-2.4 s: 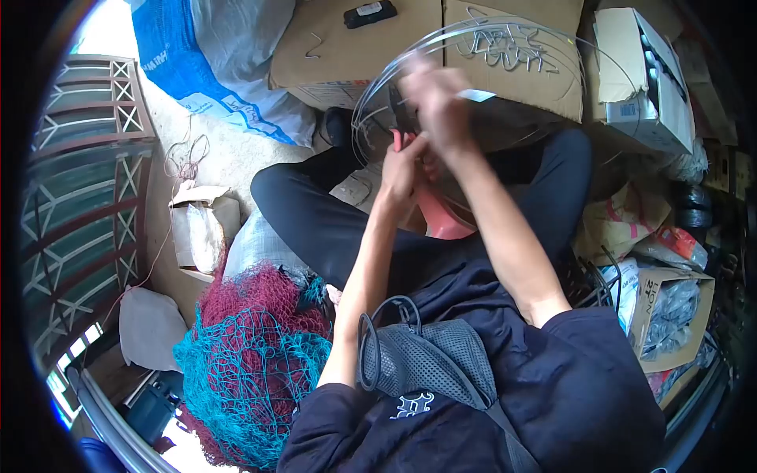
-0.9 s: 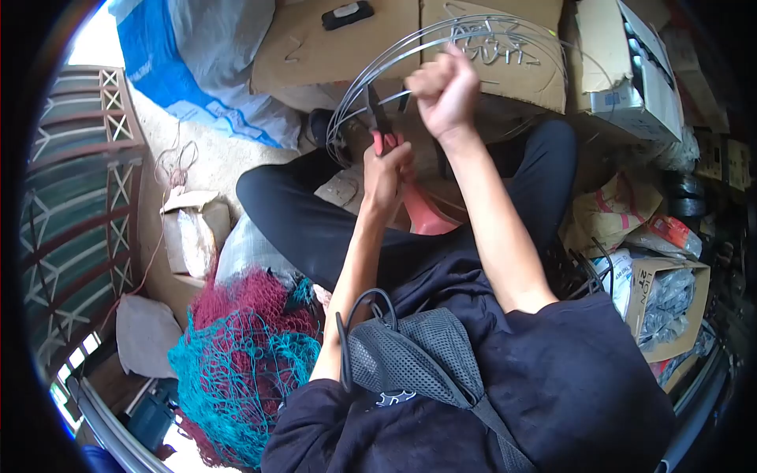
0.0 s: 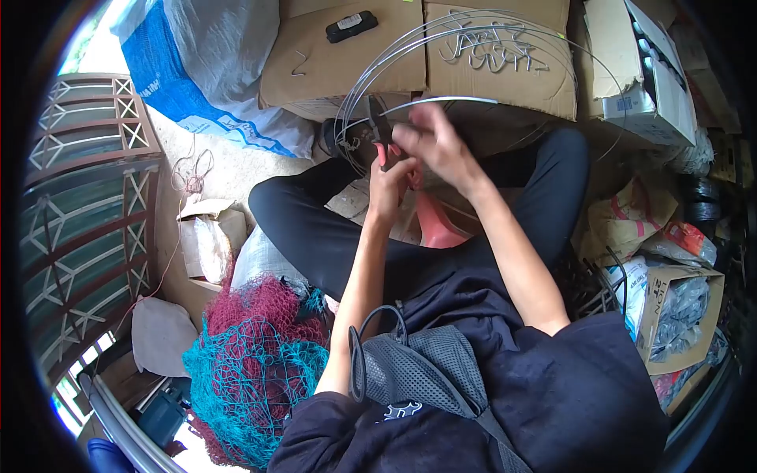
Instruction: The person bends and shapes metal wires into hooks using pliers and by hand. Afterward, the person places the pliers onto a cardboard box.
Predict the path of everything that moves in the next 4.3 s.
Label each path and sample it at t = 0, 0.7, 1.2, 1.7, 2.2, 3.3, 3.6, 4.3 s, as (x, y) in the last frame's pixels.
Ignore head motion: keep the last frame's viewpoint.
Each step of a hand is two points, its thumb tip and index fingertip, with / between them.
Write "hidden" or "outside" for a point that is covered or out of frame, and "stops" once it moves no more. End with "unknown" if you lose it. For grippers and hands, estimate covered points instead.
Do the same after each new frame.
pliers with red and black handles: (381, 134) (400, 133) (435, 133) (427, 120) (466, 111) (509, 208) (498, 210) (527, 256)
short piece of silver wire: hidden hidden hidden (459, 91) (323, 173) (417, 196) (447, 208) (457, 228)
left hand: (409, 156)/(408, 153) (391, 148)/(410, 145) (442, 162)/(430, 127) (517, 97)/(510, 99) (248, 168)/(277, 192) (352, 153)/(401, 161) (422, 165)/(446, 162) (443, 235)/(447, 222)
right hand: (400, 131)/(415, 103) (389, 154)/(418, 136) (431, 145)/(433, 142) (422, 141)/(423, 138) (464, 139)/(457, 134) (481, 231)/(475, 228) (498, 220)/(472, 209) (540, 284)/(509, 262)

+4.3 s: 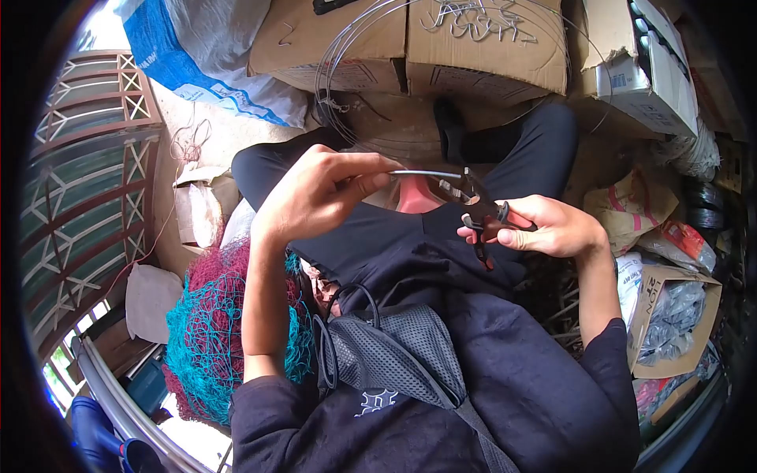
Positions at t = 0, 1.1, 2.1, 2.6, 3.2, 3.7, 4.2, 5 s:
pliers with red and black handles: (485, 213) (476, 224) (471, 205) (468, 202) (457, 190) (428, 161) (459, 169) (452, 177)
short piece of silver wire: (400, 173) (395, 197) (394, 174) (399, 174) (386, 151) (394, 91) (369, 110) (402, 120)
left hand: (383, 178)/(391, 168) (388, 203)/(398, 203) (381, 176)/(388, 161) (385, 176)/(393, 161) (378, 152)/(379, 146) (384, 94)/(398, 100) (358, 115)/(371, 110) (387, 126)/(405, 122)
right hand: (497, 243)/(467, 219) (494, 258)/(488, 249) (484, 224)/(460, 209) (482, 223)/(467, 216) (465, 206)/(460, 209) (425, 171)/(423, 174) (465, 187)/(444, 175) (462, 200)/(436, 186)

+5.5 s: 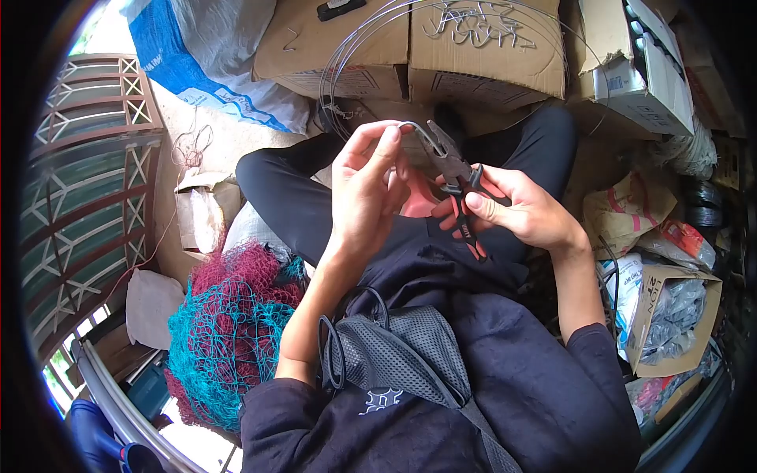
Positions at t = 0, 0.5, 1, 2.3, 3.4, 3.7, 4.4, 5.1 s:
pliers with red and black handles: (459, 177) (452, 178) (447, 167) (454, 174) (434, 174) (455, 236) (447, 215) (432, 219)
short piece of silver wire: (406, 124) (400, 125) (395, 121) (398, 121) (360, 106) (316, 119) (318, 105) (308, 104)
left hand: (392, 131)/(408, 125) (388, 131)/(403, 128) (385, 130)/(403, 122) (384, 129)/(404, 120) (346, 113)/(365, 120) (289, 110)/(310, 156) (294, 95)/(310, 153) (291, 98)/(304, 152)
right hand: (468, 198)/(441, 185) (461, 195)/(440, 196) (452, 180)/(433, 182) (463, 192)/(444, 192) (439, 193)/(426, 194) (459, 251)/(458, 245) (456, 240)/(442, 213) (436, 243)/(419, 223)

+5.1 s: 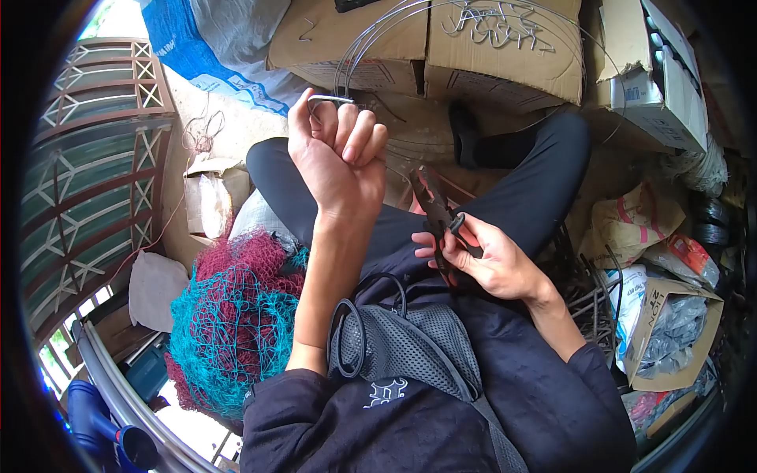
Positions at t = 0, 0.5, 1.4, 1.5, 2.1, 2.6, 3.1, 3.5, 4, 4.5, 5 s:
pliers with red and black handles: (442, 220) (438, 218) (440, 216) (443, 216) (458, 209) (475, 213) (480, 214) (482, 209) (481, 193) (513, 190) (512, 199)
short piece of silver wire: (324, 98) (333, 104) (352, 116) (356, 117) (364, 134) (386, 136) (397, 130) (388, 114) (375, 102) (431, 123) (418, 154)
left hand: (307, 91)/(317, 146) (324, 94)/(330, 148) (323, 93)/(336, 132) (324, 92)/(338, 133) (350, 96)/(345, 76) (401, 180)/(411, 147) (420, 171)/(404, 152) (416, 163)/(393, 140) (430, 136)/(399, 136) (430, 113)/(428, 70) (437, 89)/(475, 114)
right hand: (445, 245)/(429, 223) (448, 248)/(440, 248) (464, 247)/(447, 242) (469, 249)/(454, 245) (456, 229)/(467, 242) (479, 213)/(486, 249) (486, 208)/(488, 248) (492, 199)/(491, 245) (497, 185)/(490, 230) (525, 186)/(515, 227) (521, 199)/(517, 241)

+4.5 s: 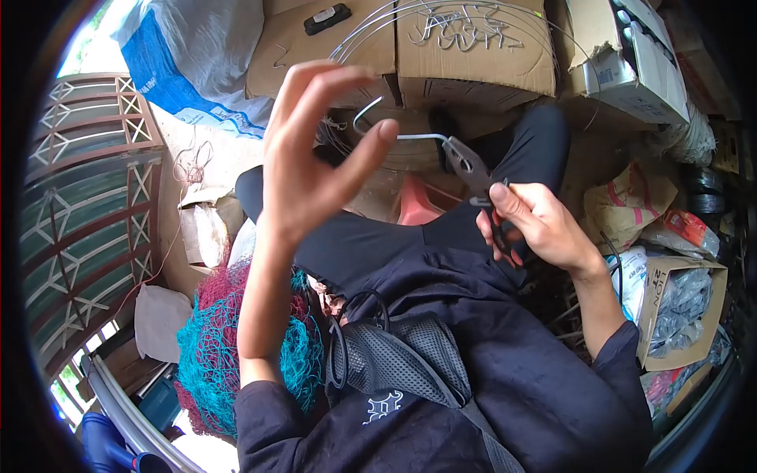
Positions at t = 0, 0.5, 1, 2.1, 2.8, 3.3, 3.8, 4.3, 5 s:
pliers with red and black handles: (485, 192) (484, 200) (470, 206) (426, 221) (439, 156) (439, 173) (451, 182) (437, 187) (440, 182)
short piece of silver wire: (397, 137) (387, 169) (382, 178) (348, 146) (409, 155) (414, 211) (377, 160) (383, 156) (388, 154)
left hand: (388, 130)/(382, 88) (395, 104)/(439, 122) (354, 119)/(406, 121) (337, 144)/(372, 160) (398, 162)/(416, 180) (427, 174)/(423, 178) (355, 137)/(368, 148) (364, 139)/(373, 146) (374, 138)/(384, 148)
right hand: (495, 186)/(493, 227) (491, 199)/(496, 241) (474, 203)/(480, 242) (431, 237)/(412, 234) (436, 178)/(425, 176) (441, 202)/(435, 205) (442, 204)/(465, 196) (430, 209)/(450, 201) (436, 204)/(458, 201)

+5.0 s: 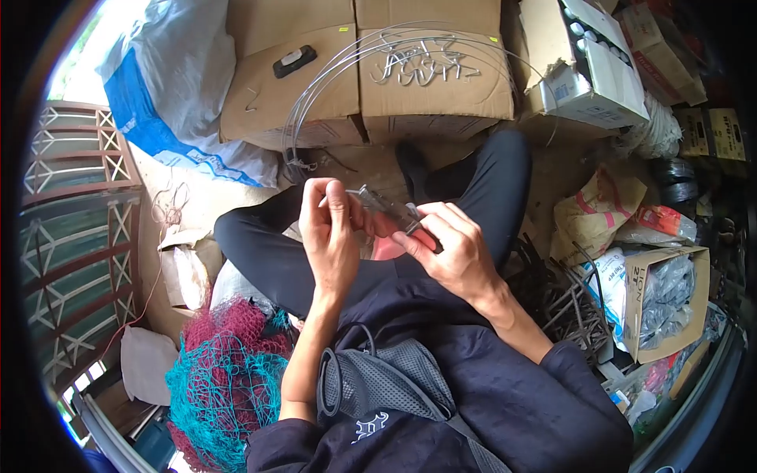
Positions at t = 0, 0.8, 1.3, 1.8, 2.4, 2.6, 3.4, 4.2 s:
pliers with red and black handles: (402, 219) (398, 207) (411, 221) (409, 243) (416, 230) (427, 218) (410, 235) (418, 242)
short piece of silver wire: (352, 197) (352, 183) (377, 208) (364, 187) (378, 203) (347, 192) (372, 196) (372, 205)
left hand: (338, 184)/(349, 192) (330, 166)/(344, 189) (346, 175)/(358, 188) (348, 183)/(356, 193) (360, 202)/(378, 215) (336, 194)/(359, 205) (359, 200)/(376, 214) (368, 210)/(373, 231)
right hand: (400, 240)/(420, 235) (400, 225)/(425, 219) (415, 238)/(435, 255) (422, 233)/(424, 263) (434, 226)/(435, 258) (443, 217)/(446, 249) (424, 234)/(427, 264) (429, 230)/(446, 267)

